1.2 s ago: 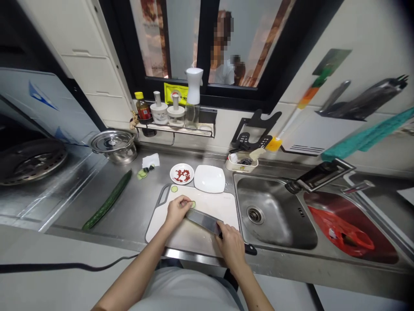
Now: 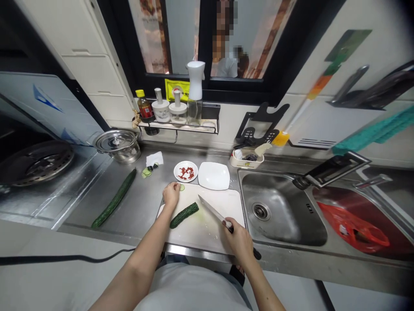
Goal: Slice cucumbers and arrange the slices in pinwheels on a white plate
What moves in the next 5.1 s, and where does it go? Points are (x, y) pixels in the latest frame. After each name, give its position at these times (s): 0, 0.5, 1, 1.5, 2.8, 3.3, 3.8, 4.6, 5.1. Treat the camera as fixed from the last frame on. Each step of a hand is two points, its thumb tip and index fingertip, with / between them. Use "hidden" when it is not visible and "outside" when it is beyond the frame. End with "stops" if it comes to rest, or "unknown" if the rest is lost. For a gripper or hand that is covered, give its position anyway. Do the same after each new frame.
kitchen knife with black handle: (221, 219) (210, 212) (203, 212) (204, 213) (205, 218) (202, 214) (204, 217) (203, 217) (202, 215)
left hand: (178, 184)/(179, 185) (191, 205)/(192, 204) (194, 208)/(197, 206) stops
right hand: (226, 223)/(224, 222) (215, 220)/(215, 221) (210, 220)/(209, 222) (211, 222)/(210, 223) (214, 228)/(211, 228) (209, 222)/(207, 222) (212, 227)/(209, 226) (210, 225)/(207, 225) (208, 222)/(206, 223)

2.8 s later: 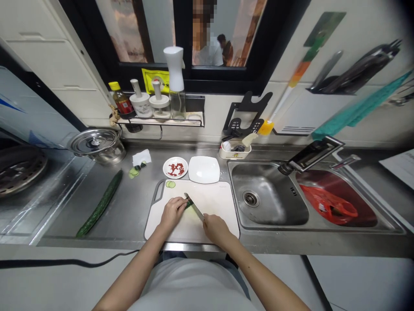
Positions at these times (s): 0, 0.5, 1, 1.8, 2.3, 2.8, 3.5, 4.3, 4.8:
right hand: (206, 221)/(204, 221) (202, 216)/(200, 216) (205, 220)/(202, 219) (203, 218)/(201, 218) (201, 216)/(199, 217) (205, 222)/(203, 221) (200, 213)/(198, 214) (202, 217)/(200, 216) (203, 217)/(199, 216)

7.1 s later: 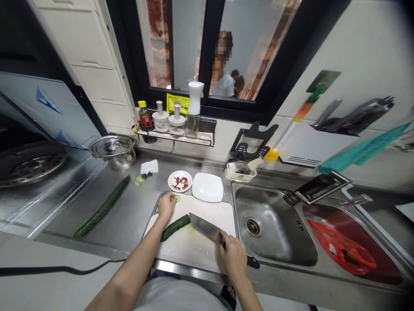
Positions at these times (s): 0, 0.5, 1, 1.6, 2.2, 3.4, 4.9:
kitchen knife with black handle: (216, 234) (215, 234) (205, 224) (197, 226) (196, 226) (200, 236) (198, 237)
left hand: (175, 198)/(175, 197) (175, 197)/(175, 196) (183, 214)/(183, 213) (186, 220)/(188, 218) stops
right hand: (224, 242)/(220, 232) (222, 239)/(218, 233) (210, 231)/(208, 234) (203, 233)/(201, 234) (203, 233)/(200, 234) (209, 247)/(204, 247) (206, 247)/(202, 246)

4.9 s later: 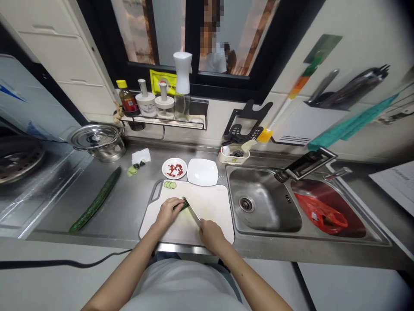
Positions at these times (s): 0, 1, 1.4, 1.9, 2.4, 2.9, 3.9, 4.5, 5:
kitchen knife with black handle: (196, 219) (195, 217) (194, 216) (194, 217) (192, 213) (194, 217) (190, 211) (196, 221) (191, 210)
right hand: (205, 227)/(201, 226) (204, 227)/(200, 226) (202, 226)/(199, 225) (201, 227)/(198, 225) (199, 223)/(196, 222) (202, 226)/(199, 226) (198, 219)/(194, 218) (205, 232)/(201, 230) (198, 218)/(195, 217)

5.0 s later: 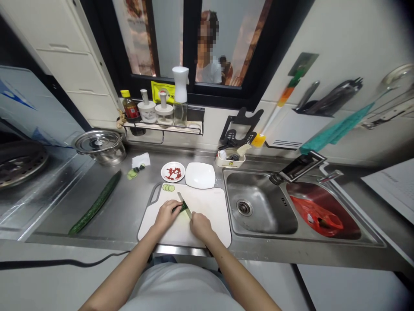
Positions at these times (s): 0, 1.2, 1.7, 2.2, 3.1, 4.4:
kitchen knife with black handle: (188, 212) (210, 214) (211, 222) (216, 222) (212, 222) (197, 209)
thin round cucumber slice: hidden (189, 199) (187, 207) (174, 191) stops
left hand: (181, 206)/(183, 204) (186, 199)/(185, 193) (188, 206)/(188, 204) (174, 191)/(174, 189) (173, 190)/(173, 187) (179, 205)/(180, 203)
right hand: (195, 219)/(193, 218) (215, 221)/(212, 211) (218, 230)/(214, 219) (220, 228)/(218, 221) (216, 229)/(213, 224) (201, 215)/(199, 218)

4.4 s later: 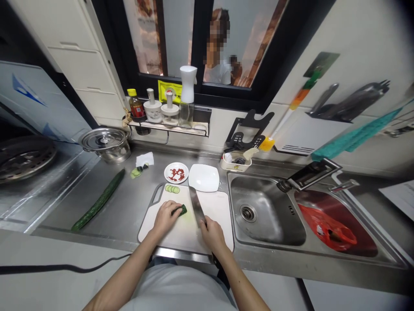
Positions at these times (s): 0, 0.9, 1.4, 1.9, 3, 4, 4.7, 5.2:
kitchen knife with black handle: (199, 213) (192, 214) (196, 224) (194, 219) (192, 218) (191, 218) (191, 217) (193, 222)
right hand: (203, 220)/(201, 223) (199, 222)/(197, 223) (204, 233)/(201, 233) (202, 229)/(199, 229) (199, 228)/(196, 227) (198, 227)/(195, 227) (197, 226)/(195, 225) (200, 233)/(197, 232)

